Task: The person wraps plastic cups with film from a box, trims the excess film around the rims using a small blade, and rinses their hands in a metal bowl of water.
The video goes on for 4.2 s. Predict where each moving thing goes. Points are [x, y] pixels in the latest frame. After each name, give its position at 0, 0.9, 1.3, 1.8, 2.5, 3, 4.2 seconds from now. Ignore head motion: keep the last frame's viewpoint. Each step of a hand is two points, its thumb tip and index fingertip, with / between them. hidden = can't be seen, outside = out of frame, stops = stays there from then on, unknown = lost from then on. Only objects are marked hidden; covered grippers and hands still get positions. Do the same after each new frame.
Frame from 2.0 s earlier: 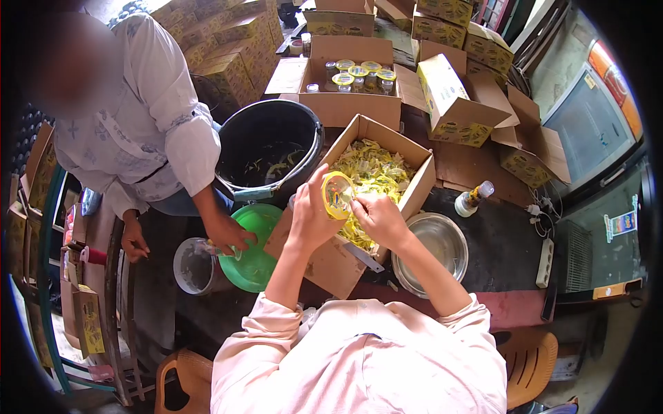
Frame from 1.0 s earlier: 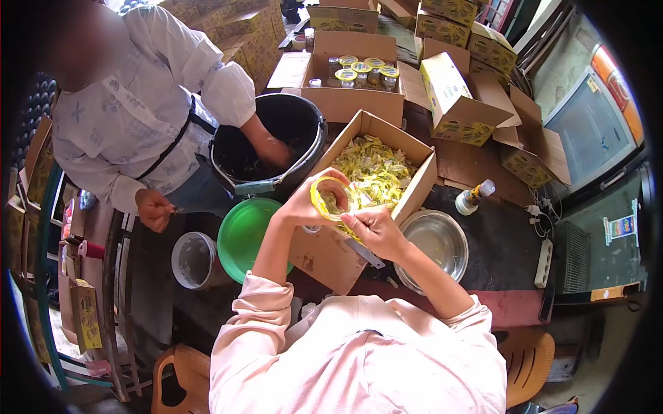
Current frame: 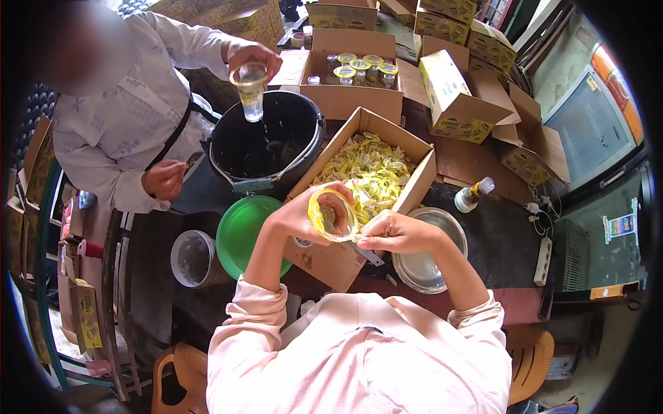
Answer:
clear plastic cup with yellow rim: [330, 215] [305, 205] [316, 203] [324, 203] [345, 193] [347, 193] [351, 192]
torn piece of yellow lid film: [357, 238] [357, 190] [353, 185] hidden hidden hidden hidden
left hand: [333, 245]/[351, 206] [322, 226]/[319, 181] [330, 222]/[328, 175] [339, 215]/[338, 175] [365, 215]/[364, 182] [362, 211]/[359, 172] [354, 199]/[354, 167]
right hand: [359, 246]/[377, 251] [366, 197]/[368, 190] [365, 190]/[360, 181] [317, 213]/[325, 208] [333, 203]/[341, 204] [347, 196]/[355, 196] [354, 218]/[356, 214]

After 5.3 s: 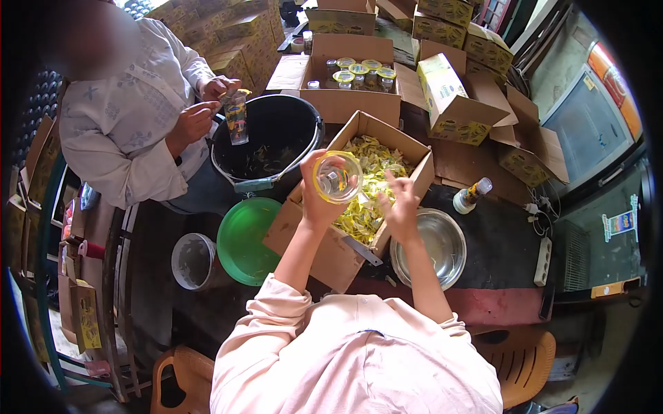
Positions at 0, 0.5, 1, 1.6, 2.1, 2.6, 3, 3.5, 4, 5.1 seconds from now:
clear plastic cup with yellow rim: [338, 178] [304, 200] [306, 208] [304, 208] [302, 212] [303, 216] [311, 213] [320, 214] [339, 212] [349, 227]
small metal blade: [363, 250] [363, 250] [363, 250] [363, 250] [363, 250] [363, 250] [363, 250] [390, 243] [382, 201] [377, 205]
left hand: [357, 179]/[327, 153] [329, 208]/[287, 179] [326, 214]/[290, 186] [323, 217]/[289, 190] [321, 219]/[288, 193] [323, 224]/[289, 195] [326, 228]/[294, 193] [340, 232]/[305, 195] [349, 234]/[313, 197] [360, 246]/[332, 214]
right hand: [381, 197]/[383, 177] [383, 234]/[386, 232] [380, 229]/[382, 213] [405, 244]/[403, 237] [392, 225]/[425, 217] [391, 225]/[424, 216] [383, 249]/[390, 248] [391, 256]/[390, 244] [378, 216]/[386, 204] [376, 221]/[380, 218]

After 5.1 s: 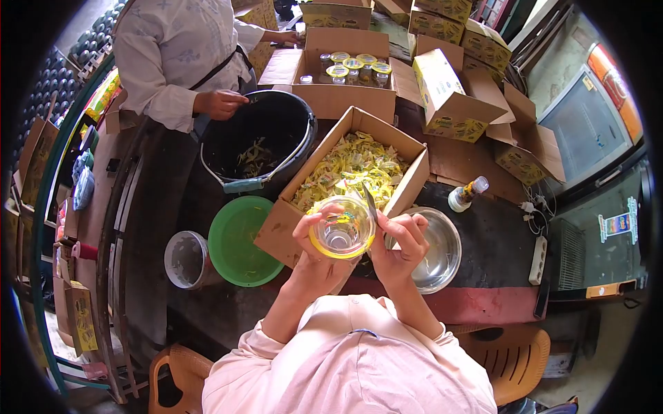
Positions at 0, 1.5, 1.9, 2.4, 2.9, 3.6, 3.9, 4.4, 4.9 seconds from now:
left hand: [354, 247]/[324, 215] [359, 252]/[330, 206] [362, 252]/[328, 198] [367, 258]/[340, 205] [365, 258]/[343, 205] [373, 248]/[358, 202] [365, 248]/[357, 207] [362, 246]/[357, 208] [364, 258]/[352, 209]

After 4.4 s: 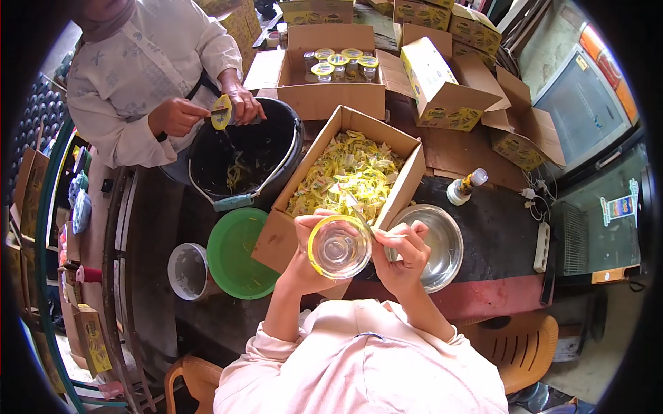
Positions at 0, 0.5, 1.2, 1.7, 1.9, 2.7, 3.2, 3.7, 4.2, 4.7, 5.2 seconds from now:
clear plastic cup with yellow rim: [339, 247] [344, 253] [330, 238] [331, 239] [334, 241] [333, 249] [320, 252] [317, 243] [314, 236] [312, 234] [317, 240]
small metal blade: [365, 225] [369, 229] [370, 224] [365, 233] [367, 236] [364, 219] [358, 233] [343, 211] stops
left hand: [358, 263]/[349, 229] [360, 276]/[343, 230] [356, 262]/[338, 214] [363, 267]/[317, 214] [364, 269]/[324, 219] [360, 282]/[336, 227] [339, 284]/[314, 226] [332, 277]/[326, 222] [330, 268]/[321, 211] [334, 268]/[319, 209] [333, 271]/[326, 215]
right hand: [370, 237]/[374, 239] [373, 241]/[378, 243] [367, 239]/[375, 242] [363, 244]/[367, 246] [364, 239]/[368, 243] [364, 238]/[371, 240] [360, 251]/[364, 253] [346, 236]/[351, 238] [348, 233]/[354, 235] [342, 235]/[347, 239] [349, 235]/[353, 234]

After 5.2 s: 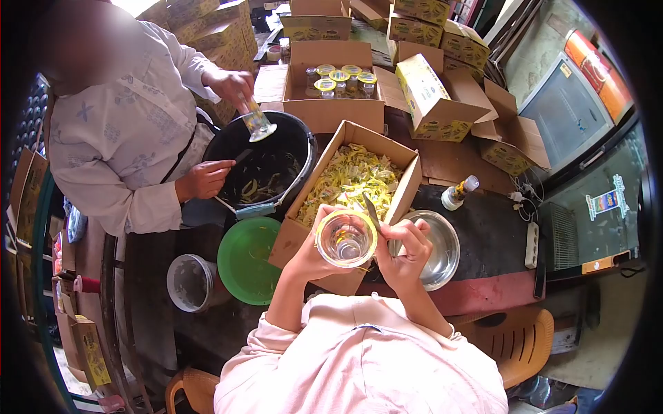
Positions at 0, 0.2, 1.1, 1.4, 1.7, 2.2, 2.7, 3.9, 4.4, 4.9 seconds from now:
left hand: [360, 267]/[354, 218] [359, 271]/[356, 220] [362, 273]/[359, 226] [360, 270]/[360, 226] [364, 267]/[361, 212] [362, 262]/[356, 221] [360, 262]/[361, 213] [361, 255]/[355, 208] [365, 263]/[364, 226] [362, 257]/[360, 210]

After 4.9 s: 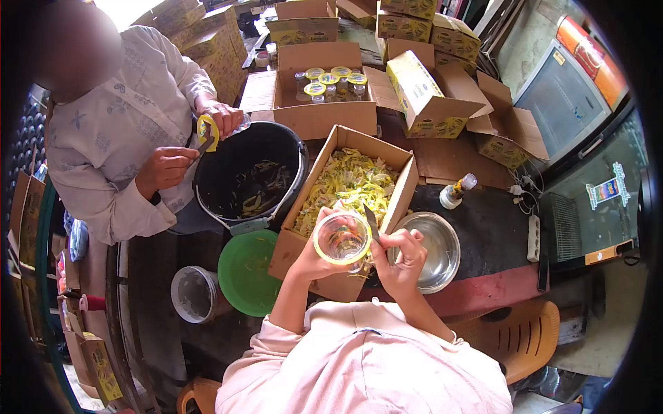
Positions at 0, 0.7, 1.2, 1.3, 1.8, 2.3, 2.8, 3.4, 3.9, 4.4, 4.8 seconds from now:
clear plastic cup with yellow rim: [344, 241] [345, 241] [344, 239] [344, 239] [348, 246] [345, 249] [347, 249] [319, 244] [305, 269] [307, 293] [305, 301]
small metal blade: [372, 224] [376, 214] [371, 222] [371, 221] [368, 218] [366, 220] [376, 222] [376, 243] [362, 263] [360, 262] [365, 271]
left hand: [358, 268]/[353, 223] [354, 261]/[351, 219] [358, 264]/[352, 218] [361, 262]/[352, 221] [361, 270]/[358, 232] [357, 274]/[360, 233] [356, 275]/[363, 240] [335, 257]/[317, 224] [310, 268]/[298, 244] [285, 285]/[310, 258] [278, 290]/[309, 264]
right hand: [373, 241]/[379, 243] [378, 232]/[383, 232] [375, 241]/[380, 241] [375, 240]/[378, 239] [374, 237]/[378, 237] [373, 241]/[376, 240] [379, 236]/[384, 236] [381, 254]/[382, 250] [367, 279]/[367, 270] [361, 281]/[361, 279] [368, 246]/[363, 236]

